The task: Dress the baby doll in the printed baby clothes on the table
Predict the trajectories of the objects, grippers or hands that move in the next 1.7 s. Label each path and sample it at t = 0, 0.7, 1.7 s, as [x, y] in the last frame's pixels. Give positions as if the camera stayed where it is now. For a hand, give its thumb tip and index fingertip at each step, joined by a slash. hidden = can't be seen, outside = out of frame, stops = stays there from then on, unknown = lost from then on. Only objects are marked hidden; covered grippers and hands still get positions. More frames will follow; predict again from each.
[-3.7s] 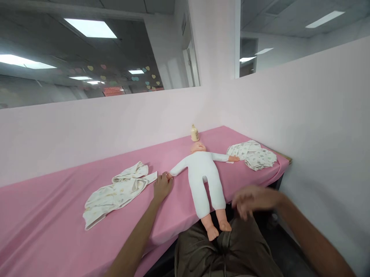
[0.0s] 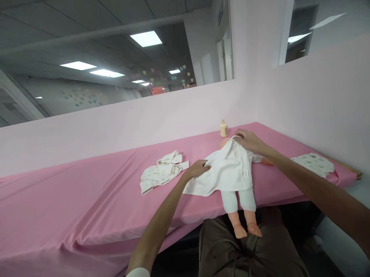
white printed long-sleeved baby shirt: [225, 169] [210, 173] [208, 171]
left hand: [211, 167]/[208, 171] [189, 153]/[185, 155] [164, 155]/[151, 157]
right hand: [236, 137]/[237, 140] [237, 150]/[243, 148] [242, 142]/[242, 141]

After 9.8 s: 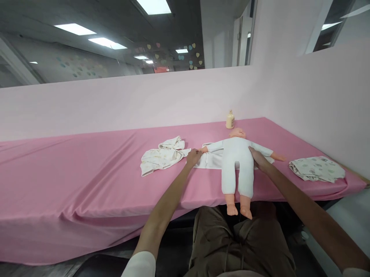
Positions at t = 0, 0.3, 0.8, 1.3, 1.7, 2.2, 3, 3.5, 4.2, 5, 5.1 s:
baby doll with white body: [236, 152] [236, 153] [242, 149] stops
left hand: [202, 151]/[200, 154] [203, 145]/[204, 145] [206, 146]/[205, 142] unknown

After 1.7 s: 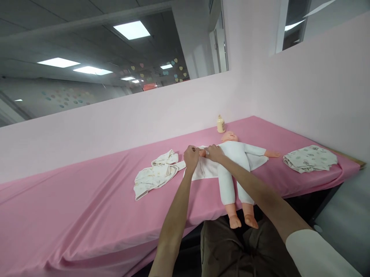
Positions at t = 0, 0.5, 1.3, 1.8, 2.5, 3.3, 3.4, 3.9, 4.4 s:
white printed long-sleeved baby shirt: [206, 168] [207, 168] [211, 164] [211, 165] [209, 164] [210, 164] [209, 165] [210, 160] [211, 154]
left hand: [196, 149]/[196, 150] [204, 151]/[204, 152] [208, 157]/[208, 159] [211, 155]/[210, 157] [203, 161]/[200, 162] [217, 161]/[215, 162] [217, 162]/[215, 163] [219, 165]/[220, 158] [221, 159]/[224, 157]
right hand: [205, 154]/[205, 153] [206, 153]/[204, 151] [215, 148]/[212, 149] [209, 148]/[209, 145] [213, 150]/[209, 149] [210, 151]/[211, 148] [209, 149]/[211, 147] [220, 142]/[220, 141] [253, 147]/[252, 148]

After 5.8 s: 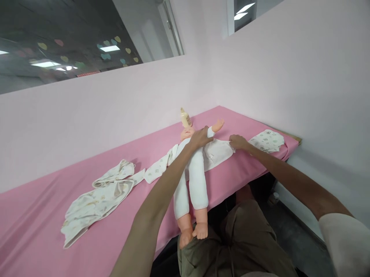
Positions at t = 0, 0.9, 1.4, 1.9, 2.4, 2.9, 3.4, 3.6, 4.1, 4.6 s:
baby doll with white body: [190, 153] [186, 158] [186, 158] [188, 158] [189, 159] [188, 160] [186, 163] stops
white printed long-sleeved baby shirt: [215, 153] [217, 155] [218, 156] [221, 151] [219, 153] [217, 155] [207, 154] [203, 153] [202, 154] [205, 158]
left hand: [212, 139]/[209, 134] [214, 144]/[214, 136] [221, 140]/[220, 135] [219, 142]/[216, 139] [219, 141]/[217, 140] [213, 150]/[211, 146] [170, 172]/[171, 172] [171, 170]/[174, 170] [174, 171]/[175, 172] [173, 161]/[175, 168]

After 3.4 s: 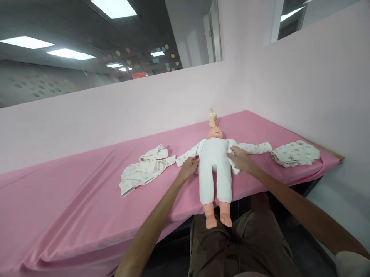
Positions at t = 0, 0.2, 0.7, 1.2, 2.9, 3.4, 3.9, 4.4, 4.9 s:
white printed long-sleeved baby shirt: [232, 151] [229, 150] [227, 151] [230, 155] [212, 165] [208, 163] stops
left hand: [198, 160]/[197, 161] [198, 159]/[199, 159] [200, 161]/[200, 162] [203, 151]/[203, 157] [213, 141]/[209, 144] [204, 142]/[206, 144] [204, 140]/[207, 143] [205, 139]/[208, 144] [207, 140]/[208, 145]
right hand: [228, 154]/[231, 155] [218, 159]/[217, 158] [221, 160]/[221, 161] [227, 148]/[229, 147] [222, 143]/[224, 144] [219, 133]/[219, 136] [214, 134]/[213, 138] [211, 135]/[209, 139] [211, 138]/[208, 139]

